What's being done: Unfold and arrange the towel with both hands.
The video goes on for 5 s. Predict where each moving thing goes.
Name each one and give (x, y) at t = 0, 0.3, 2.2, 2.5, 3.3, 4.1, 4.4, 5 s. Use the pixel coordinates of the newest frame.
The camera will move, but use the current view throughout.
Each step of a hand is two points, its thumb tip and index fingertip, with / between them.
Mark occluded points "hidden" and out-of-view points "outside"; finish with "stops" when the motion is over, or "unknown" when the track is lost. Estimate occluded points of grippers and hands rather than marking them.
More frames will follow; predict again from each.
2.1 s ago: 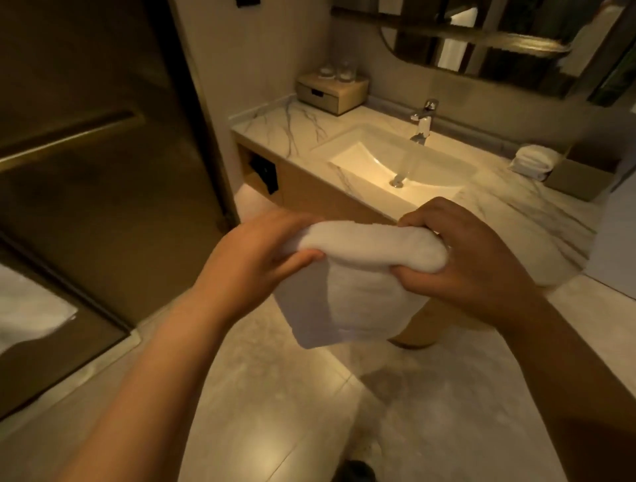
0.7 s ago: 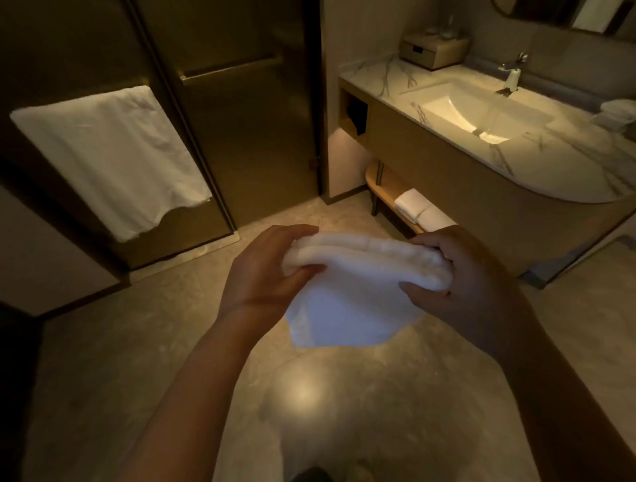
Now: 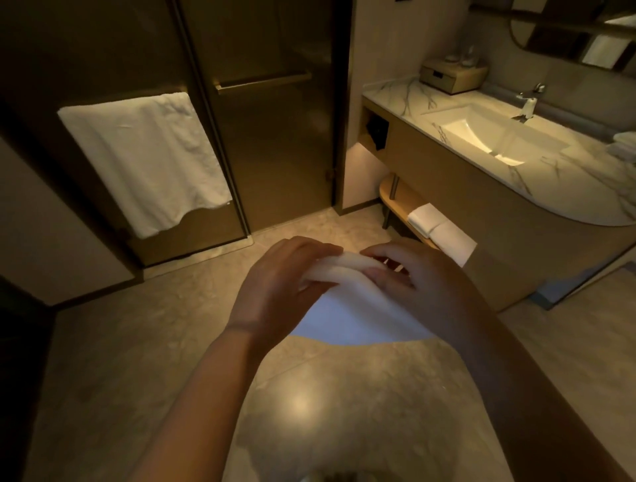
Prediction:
white towel: (353, 306) (330, 312) (355, 296) (337, 326) (343, 299) (343, 302) (331, 301) (347, 280)
left hand: (330, 276)/(336, 250) (310, 278)/(300, 239) (336, 238)/(329, 214) (357, 261)/(352, 234) (326, 255)/(326, 246) (334, 266)/(331, 261) (327, 264)/(324, 257) (320, 255)/(318, 255)
right hand: (366, 268)/(359, 255) (359, 263)/(354, 258) (478, 273)/(479, 269) (342, 294)/(350, 258) (350, 247)/(347, 225) (370, 255)/(367, 215) (349, 263)/(344, 250) (381, 231)/(385, 217)

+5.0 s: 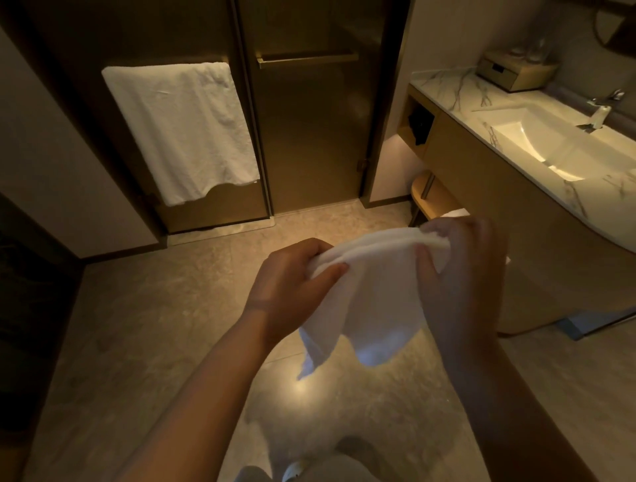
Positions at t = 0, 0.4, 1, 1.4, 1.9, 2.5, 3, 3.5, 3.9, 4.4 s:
white towel: (370, 293) (328, 329) (343, 306) (338, 317) (342, 321) (358, 330) (347, 334) (336, 346) (349, 332) (362, 313)
left hand: (344, 262)/(341, 260) (353, 254)/(347, 255) (340, 258)/(356, 239) (345, 263)/(357, 246) (342, 259)/(357, 245) (313, 252)/(327, 248) (332, 261)/(352, 259) (336, 269)/(347, 260) (340, 270)/(349, 272) (337, 277)/(349, 275)
right hand: (417, 245)/(424, 230) (347, 288)/(352, 262) (328, 298)/(360, 244) (341, 291)/(359, 255) (354, 285)/(357, 261) (409, 279)/(406, 262) (384, 289)/(387, 265) (357, 281)/(351, 280) (362, 266)/(356, 262) (405, 233)/(398, 235)

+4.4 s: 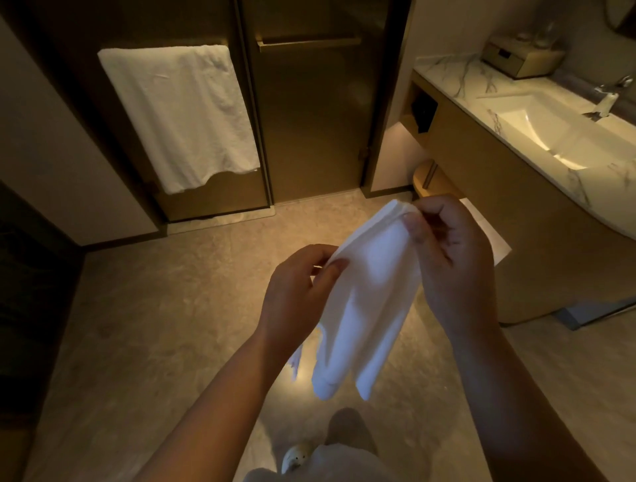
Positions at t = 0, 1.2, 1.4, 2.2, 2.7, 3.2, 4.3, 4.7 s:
white towel: (366, 293) (370, 303) (353, 324) (356, 325) (354, 346) (345, 350) (349, 327) (317, 350)
left hand: (341, 258)/(352, 256) (346, 267)/(352, 272) (351, 273)/(360, 271) (342, 282)/(349, 284) (326, 294)/(336, 278) (337, 286)/(350, 290) (336, 283)/(348, 274) (330, 272)/(336, 260)
right hand: (411, 212)/(403, 214) (412, 250)/(406, 233) (361, 286)/(356, 258) (382, 271)/(373, 234) (385, 269)/(370, 256) (358, 281)/(347, 260) (382, 258)/(389, 249) (348, 290)/(342, 280)

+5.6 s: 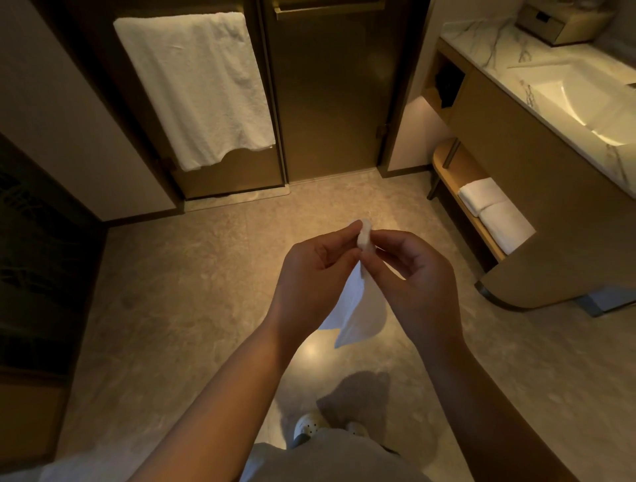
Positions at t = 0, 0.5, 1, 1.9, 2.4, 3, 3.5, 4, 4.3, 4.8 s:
white towel: (356, 298) (342, 320) (359, 296) (362, 303) (360, 301) (365, 319) (397, 296) (392, 237) (365, 193) (353, 158)
left hand: (358, 248)/(365, 217) (360, 245)/(364, 227) (317, 232)/(324, 223) (260, 233)/(260, 225) (237, 228)/(236, 219) (271, 242)/(274, 237) (329, 217)/(337, 212) (336, 176)/(340, 173) (325, 145)/(327, 142) (317, 132)/(320, 128)
right hand: (362, 247)/(367, 229) (366, 244)/(363, 233) (419, 233)/(416, 232) (477, 256)/(475, 249) (488, 261)/(487, 258) (477, 276)/(474, 271) (486, 251)/(480, 246) (455, 196)/(451, 194) (423, 152)/(421, 152) (397, 138)/(395, 139)

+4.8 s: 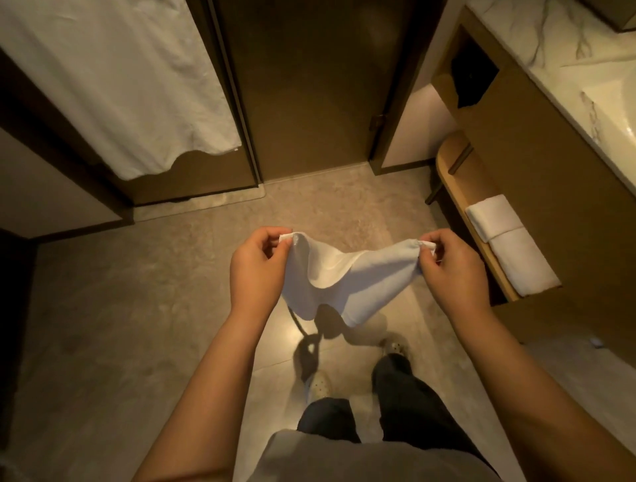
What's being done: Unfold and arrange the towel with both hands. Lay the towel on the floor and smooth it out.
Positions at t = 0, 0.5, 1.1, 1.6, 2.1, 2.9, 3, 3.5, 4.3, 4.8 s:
white towel: (348, 283) (387, 238) (400, 142) (363, 129) (361, 99) (333, 175) (331, 188) (330, 207) (331, 211) (330, 215)
left hand: (286, 236)/(291, 229) (338, 171)/(341, 166) (345, 125)/(347, 122) (315, 96)/(319, 93) (312, 67)/(315, 66) (306, 164)/(307, 163) (309, 177)/(311, 175) (314, 209)/(315, 208) (329, 228)/(326, 222) (328, 230)/(325, 221)
right hand: (422, 244)/(418, 243) (444, 177)/(440, 175) (441, 125)/(437, 124) unknown

